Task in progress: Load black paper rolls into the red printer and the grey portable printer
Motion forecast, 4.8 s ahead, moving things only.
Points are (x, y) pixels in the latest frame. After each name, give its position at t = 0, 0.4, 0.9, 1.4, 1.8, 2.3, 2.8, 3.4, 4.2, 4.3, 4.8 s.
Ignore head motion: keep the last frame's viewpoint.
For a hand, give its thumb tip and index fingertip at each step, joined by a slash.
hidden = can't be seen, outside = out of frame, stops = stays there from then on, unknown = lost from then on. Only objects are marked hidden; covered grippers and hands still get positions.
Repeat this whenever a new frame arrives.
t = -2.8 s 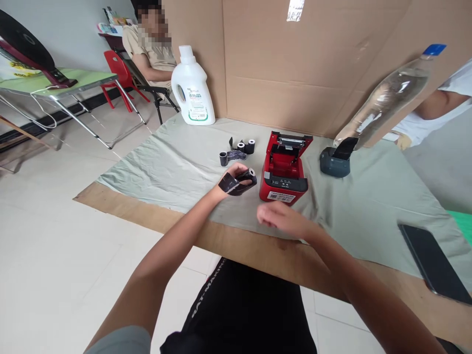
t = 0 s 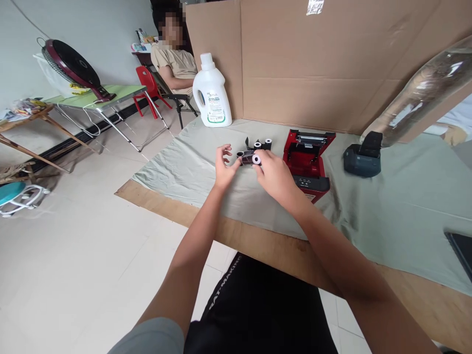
black paper roll with white core: (253, 159) (230, 165) stops
black paper roll with white core: (268, 145) (268, 145) (268, 145) (264, 145) (332, 120) (302, 176) (302, 172) (302, 174) (307, 174) (307, 174) hidden
left hand: (244, 160)/(235, 150) (209, 152)/(208, 156) unknown
right hand: (257, 167)/(252, 160) (234, 169)/(230, 165) (249, 137)/(252, 133) (253, 135)/(257, 135) (344, 117)/(333, 122) (303, 160)/(302, 165) (299, 168)/(299, 171) (302, 168)/(301, 177) (338, 138)/(332, 128) (331, 140)/(323, 133) (315, 172)/(308, 159)

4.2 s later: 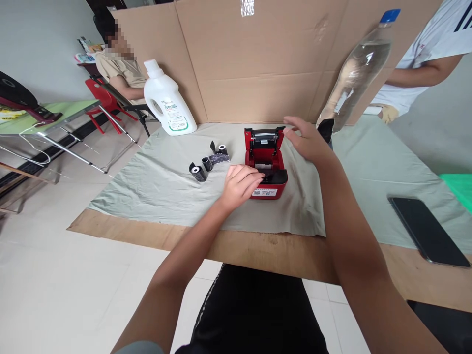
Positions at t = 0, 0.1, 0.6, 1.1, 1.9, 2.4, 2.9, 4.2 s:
red printer: (265, 168) (265, 169) (266, 173) (266, 173) (263, 143) (262, 136) stops
grey portable printer: (327, 141) (327, 141) (327, 141) (327, 141) (327, 141) (327, 141) (313, 147) (282, 176)
left hand: (260, 179)/(263, 177) (260, 179)/(263, 177) (254, 172)/(258, 161) (247, 170)/(246, 159) (251, 143)/(250, 126) (244, 136)/(242, 128) (253, 164)/(249, 148) (259, 187)/(271, 173)
right hand: (286, 130)/(281, 120) (281, 133)/(274, 127) (275, 164)/(268, 153) (271, 165)/(270, 157) (266, 157)/(272, 133) (276, 148)/(282, 130) (302, 154)/(323, 145) (270, 185)/(298, 169)

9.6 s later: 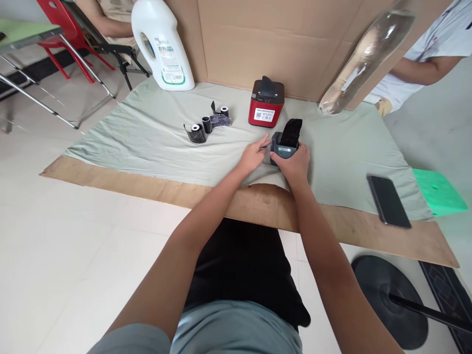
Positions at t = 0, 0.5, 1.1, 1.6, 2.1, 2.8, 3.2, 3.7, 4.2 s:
black paper roll with white core: hidden hidden hidden hidden hidden (284, 140) (285, 141) (274, 126) (273, 124)
left hand: (263, 150)/(271, 132) (264, 150)/(269, 133) (262, 148)/(270, 139) (264, 148)/(272, 135) (267, 151)/(277, 132) (272, 151)/(284, 133) (273, 149)/(283, 132) (270, 130)/(272, 125) (268, 128)/(266, 122)
right hand: (271, 155)/(295, 142) (272, 155)/(297, 141) (272, 156)/(295, 141) (273, 154)/(296, 141) (316, 138)/(298, 135) (290, 132)/(290, 134) (284, 147)/(287, 142) (280, 134)/(276, 126) (273, 127)/(272, 124)

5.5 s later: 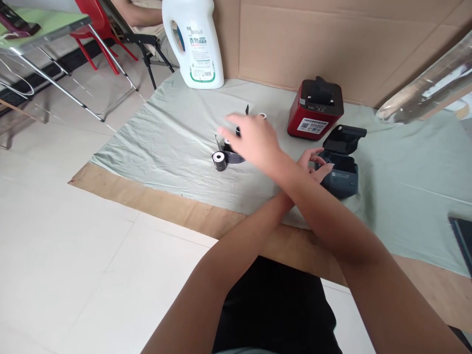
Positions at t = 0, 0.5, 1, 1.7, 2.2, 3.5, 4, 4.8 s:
red printer: (316, 110) (316, 110) (316, 110) (316, 110) (316, 110) (316, 110) (316, 110) (330, 149)
grey portable printer: (339, 172) (339, 172) (346, 175) (349, 177) (351, 177) (367, 126) (386, 134) (386, 134)
thin black paper roll: hidden (247, 119) (353, 153) (349, 170) hidden hidden hidden hidden
left hand: (330, 163)/(323, 149) (317, 162)/(318, 152) (327, 173)/(327, 159) (334, 185)/(339, 181) (320, 182)/(329, 185) (326, 196)/(321, 174) (348, 201)/(350, 206) (307, 168)/(306, 139)
right hand: (224, 131)/(225, 127) (247, 122)/(247, 118) (363, 155)/(368, 148) (357, 137)/(359, 132) (348, 167)/(346, 152) (346, 136)/(391, 119) (340, 117)/(351, 104) (329, 175)/(352, 145)

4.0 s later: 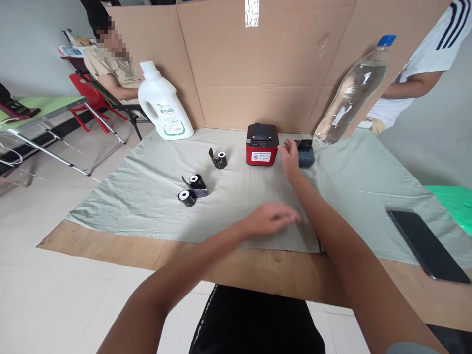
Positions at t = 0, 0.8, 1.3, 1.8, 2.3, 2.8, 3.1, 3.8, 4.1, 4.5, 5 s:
red printer: (262, 145) (268, 174) (270, 189) stops
left hand: (291, 213)/(298, 217) (255, 192)/(250, 169) (249, 206)/(249, 184) (249, 206)/(248, 188) (244, 195)/(248, 192) (247, 194)/(248, 192) (247, 193)/(249, 192) (249, 194)/(247, 178) (253, 200)/(258, 186) (251, 199)/(256, 185) (240, 189)/(239, 180)
right hand: (278, 147)/(285, 136) (273, 194)/(283, 168) (277, 208)/(289, 185) (287, 201)/(294, 180) (286, 204)/(284, 185) (294, 174)/(281, 175) (292, 135)/(279, 146) (278, 150)/(274, 174) (270, 179)/(270, 183) (268, 186)/(269, 185) (268, 179)/(269, 176)

